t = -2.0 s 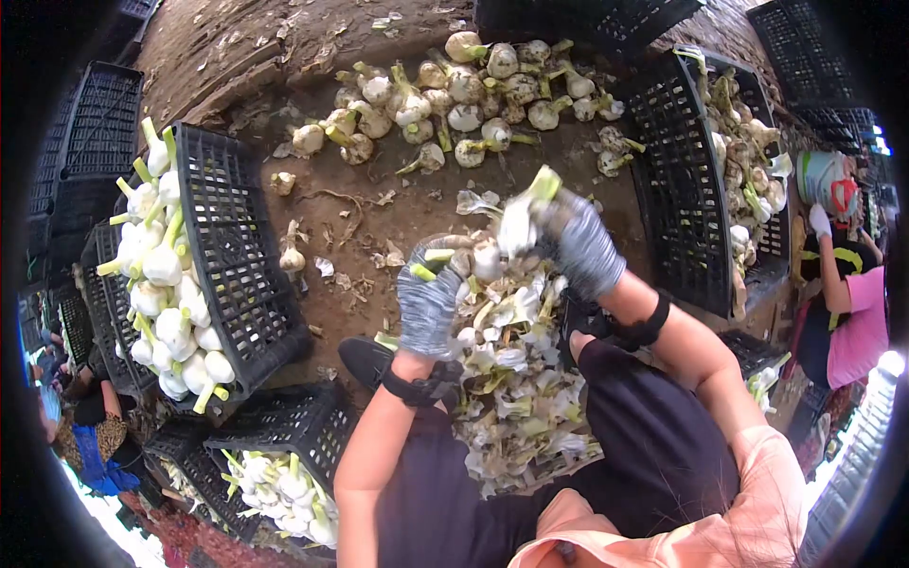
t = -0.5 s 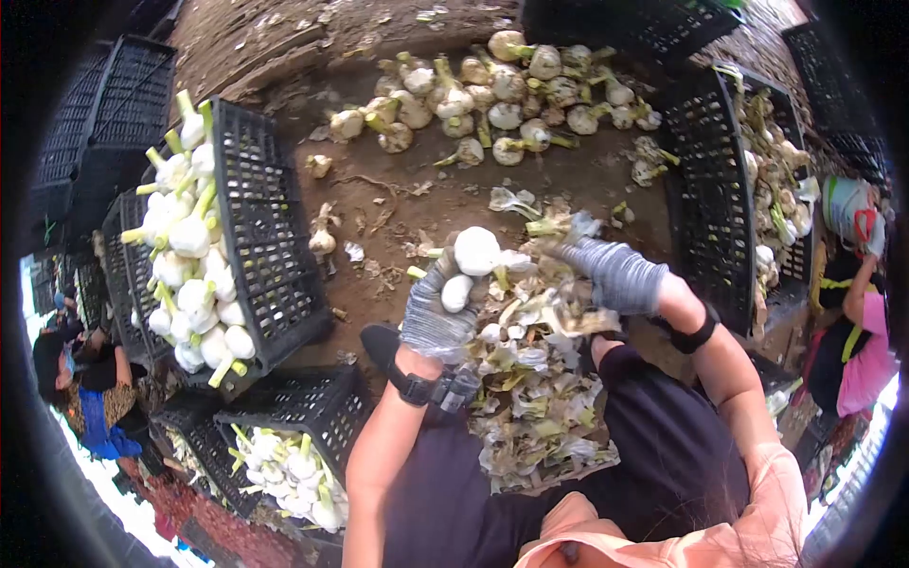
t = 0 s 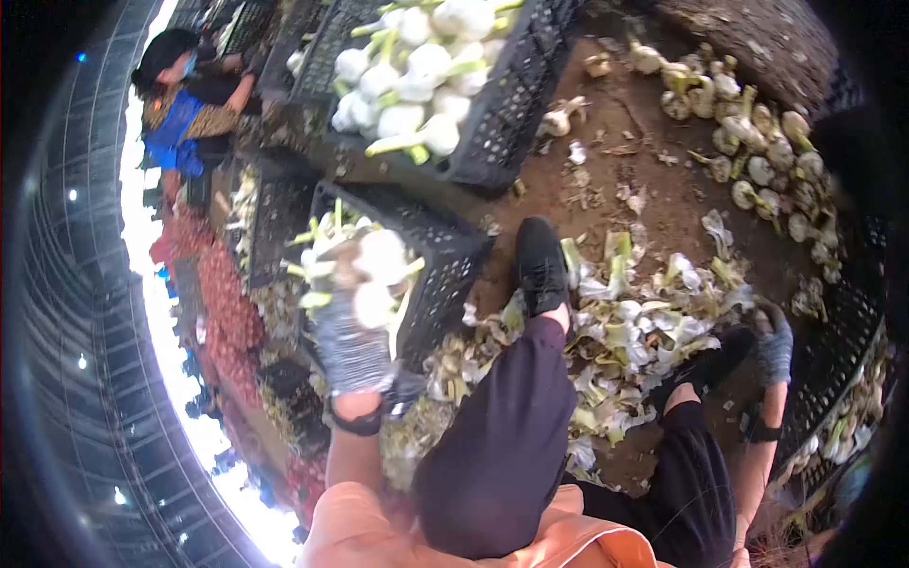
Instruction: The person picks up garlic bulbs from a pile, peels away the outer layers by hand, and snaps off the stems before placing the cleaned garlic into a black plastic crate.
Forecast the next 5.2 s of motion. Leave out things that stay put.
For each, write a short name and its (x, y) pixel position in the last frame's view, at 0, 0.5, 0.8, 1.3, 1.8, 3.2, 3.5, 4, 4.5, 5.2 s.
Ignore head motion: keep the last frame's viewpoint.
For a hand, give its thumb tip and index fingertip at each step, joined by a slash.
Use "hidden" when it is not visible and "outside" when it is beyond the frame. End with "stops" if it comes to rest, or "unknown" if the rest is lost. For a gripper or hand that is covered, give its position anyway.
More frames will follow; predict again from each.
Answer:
garlic bulb with green stem: (802, 304) (799, 304) (798, 304) (761, 284) (746, 297) (758, 305) (744, 298) (750, 296) (747, 283) (744, 283)
left hand: (369, 266)/(361, 244) (319, 353)/(332, 349) (617, 247)/(586, 203) (763, 320)/(774, 256) (737, 274)/(744, 283) (745, 315)/(757, 278) (730, 295)/(742, 271) (748, 305)/(747, 279) (735, 285)/(735, 266) (730, 273)/(733, 257)
right hand: (757, 315)/(757, 304) (790, 330)/(790, 329) (798, 314)/(805, 321) (774, 286)/(764, 292) (758, 307)/(754, 290) (753, 297)/(754, 287) (760, 301)/(756, 292) (752, 302)/(750, 292) stops

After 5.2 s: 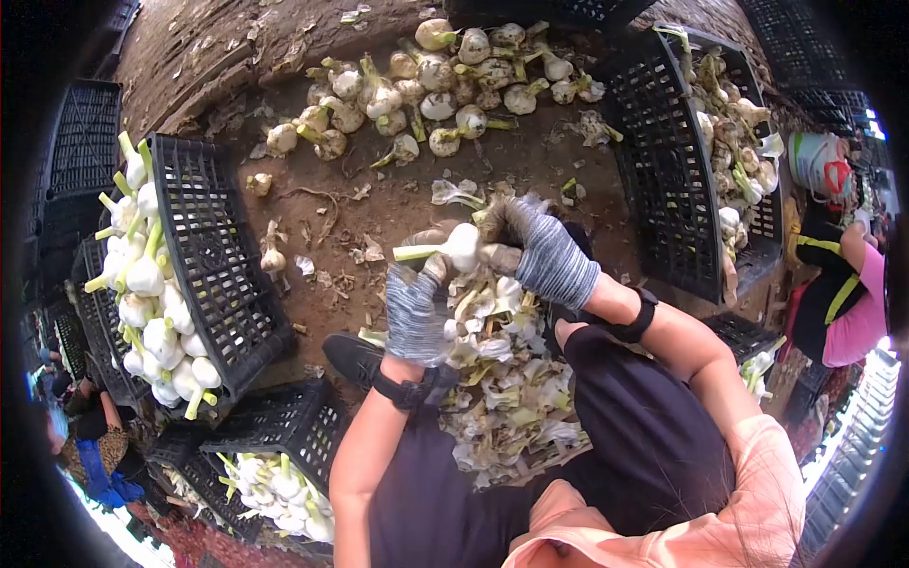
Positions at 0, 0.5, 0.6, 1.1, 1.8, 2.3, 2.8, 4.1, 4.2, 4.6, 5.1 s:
garlic bulb with green stem: (462, 247) (338, 372) (289, 450) hidden hidden hidden hidden hidden hidden hidden hidden
garlic bulb with green stem: (594, 128) (594, 128) (594, 128) (590, 129) (467, 232) (468, 252) (458, 272) (454, 247) (456, 246) (455, 245) (455, 236)
left hand: (438, 258)/(437, 234) (348, 361)/(331, 339) (296, 449)/(274, 426) (288, 517)/(286, 518) (499, 258)/(457, 203) (494, 276)/(450, 223) (432, 243)/(465, 265) (426, 248)/(424, 236) stops
right hand: (490, 242)/(497, 225) (590, 185)/(597, 177) (606, 167)/(618, 156) (597, 131)/(605, 123) (493, 210)/(483, 206) (487, 236)/(480, 225) (496, 269)/(486, 250) (480, 233)/(481, 233) (475, 233)/(482, 225) (480, 237)/(480, 230) (487, 257)/(484, 245)

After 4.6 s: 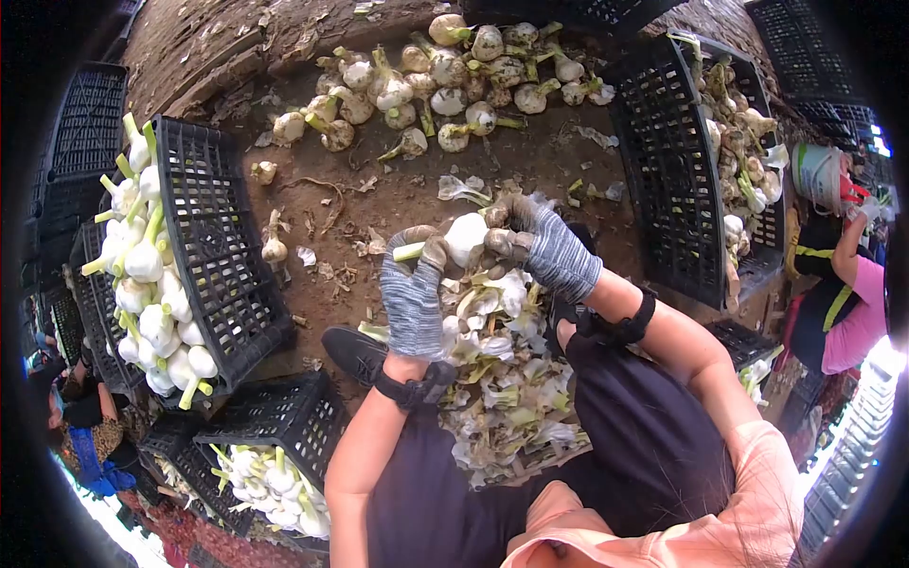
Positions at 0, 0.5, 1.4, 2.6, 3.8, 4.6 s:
garlic bulb with green stem: (466, 239) (465, 230) (455, 235) (322, 551) hidden hidden
left hand: (438, 244)/(433, 234) (443, 242)/(431, 232) (418, 233)/(425, 233) (317, 566)/(312, 566) (301, 147)/(269, 124) (424, 149)/(412, 130)
right hand: (490, 233)/(489, 226) (495, 253)/(492, 242) (481, 238)/(481, 235) (491, 249)/(483, 236) (556, 50)/(569, 39) (481, 125)/(483, 87)

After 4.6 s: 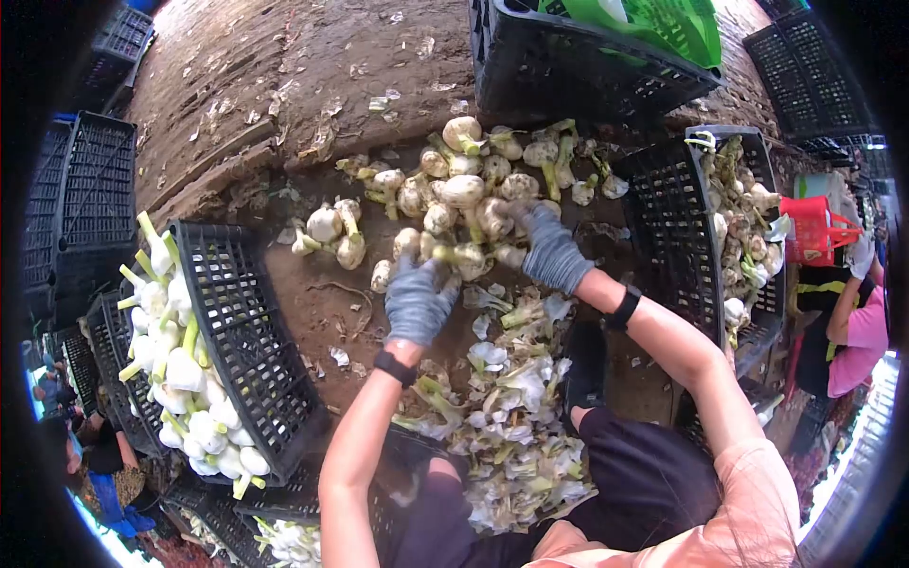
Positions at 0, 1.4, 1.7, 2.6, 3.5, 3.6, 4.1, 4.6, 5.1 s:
large garlic bulb with thick green stem: (494, 217) (471, 327) (475, 335) (465, 335) (470, 335) (473, 346) (438, 327) (442, 336) (444, 354)
left hand: (453, 277)/(440, 256) (508, 354)/(452, 297) (512, 365)/(457, 302) (463, 338)/(439, 306) (461, 342)/(450, 322) (454, 366)/(450, 340) (405, 339)/(422, 317) (413, 344)/(427, 331) (416, 341)/(436, 324)
right hand: (505, 251)/(506, 208) (486, 307)/(484, 299) (495, 320)/(492, 298) (493, 339)/(484, 315) (513, 315)/(509, 300) (511, 294)/(498, 297) (532, 434)/(510, 416) (520, 323)/(509, 328) (477, 301)/(468, 272)

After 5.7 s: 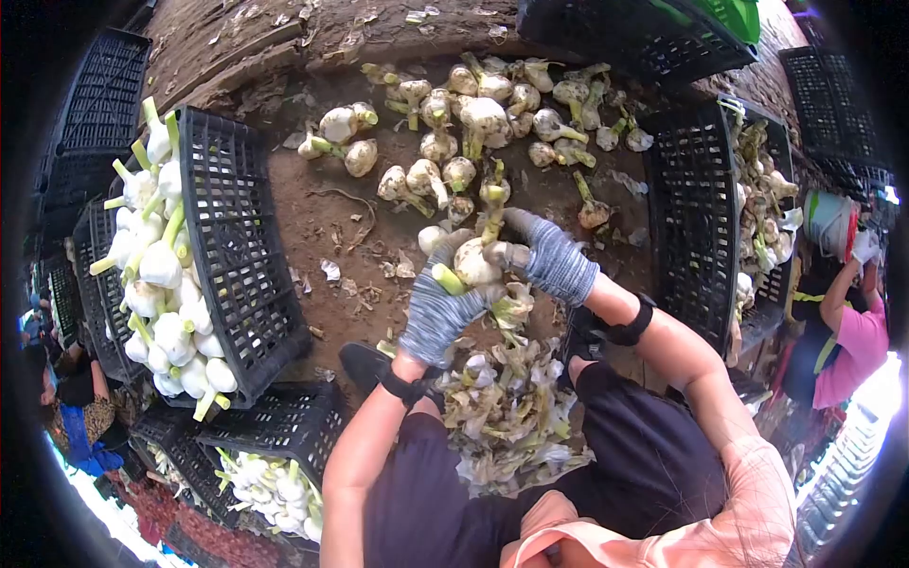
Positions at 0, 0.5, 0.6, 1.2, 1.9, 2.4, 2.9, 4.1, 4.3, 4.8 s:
large garlic bulb with thick green stem: (457, 291) (457, 327) (447, 323) (460, 313) (466, 321) (466, 320) (438, 305) (443, 297) (445, 294) (467, 301)
garlic bulb with long stem: (477, 261) (474, 282) (462, 277) (483, 264) (483, 274) (477, 272) (469, 266) (488, 263) (485, 257) (499, 251)
left hand: (501, 291)/(470, 234) (449, 278)/(488, 267) (423, 249)/(490, 275) (480, 295)/(468, 235) (496, 301)/(480, 244) (475, 284)/(473, 247) (439, 274)/(430, 243) (443, 266)/(450, 255) (433, 263)/(443, 255) (462, 264)/(470, 254)
right hand: (492, 245)/(495, 223) (508, 267)/(501, 250) (508, 277)/(500, 259) (531, 260)/(524, 258) (504, 268)/(505, 245) (511, 261)/(501, 254) (513, 280)/(504, 264) (522, 286)/(518, 259) (598, 288)/(569, 262) (522, 277)/(530, 254)

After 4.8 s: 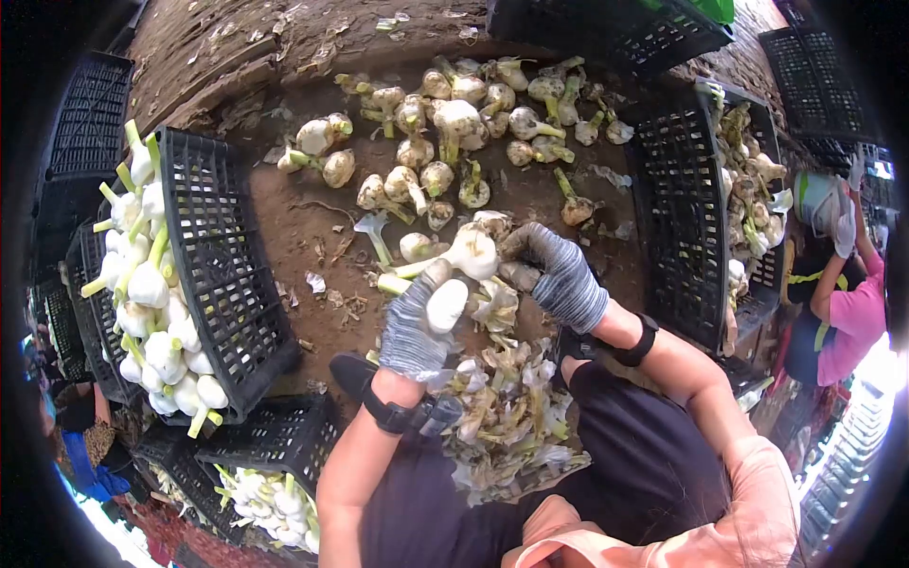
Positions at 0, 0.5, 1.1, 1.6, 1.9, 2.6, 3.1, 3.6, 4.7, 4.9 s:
large garlic bulb with thick green stem: (446, 305) (453, 305) (466, 309) (468, 311) (468, 304) (470, 317) (467, 313) (462, 312) (453, 334) (429, 365)
garlic bulb with long stem: (473, 253) (483, 264) (497, 272) (500, 276) (504, 278) (515, 290) (505, 285) (490, 278) (482, 294) (466, 321)
left hand: (438, 269)/(446, 258) (460, 278)/(453, 259) (476, 285)/(467, 263) (478, 290)/(469, 266) (481, 295)/(481, 271) (493, 309)/(502, 293) (482, 298)/(480, 280) (462, 283)/(460, 271) (475, 313)/(482, 288) (407, 328)/(432, 311)
right hand: (501, 278)/(508, 254) (524, 252)/(527, 231) (506, 259)/(511, 242) (511, 271)/(508, 241) (523, 251)/(519, 241) (524, 277)/(523, 274) (517, 280)/(521, 258) (515, 266)/(516, 240) (517, 273)/(510, 258) (539, 276)/(531, 268)

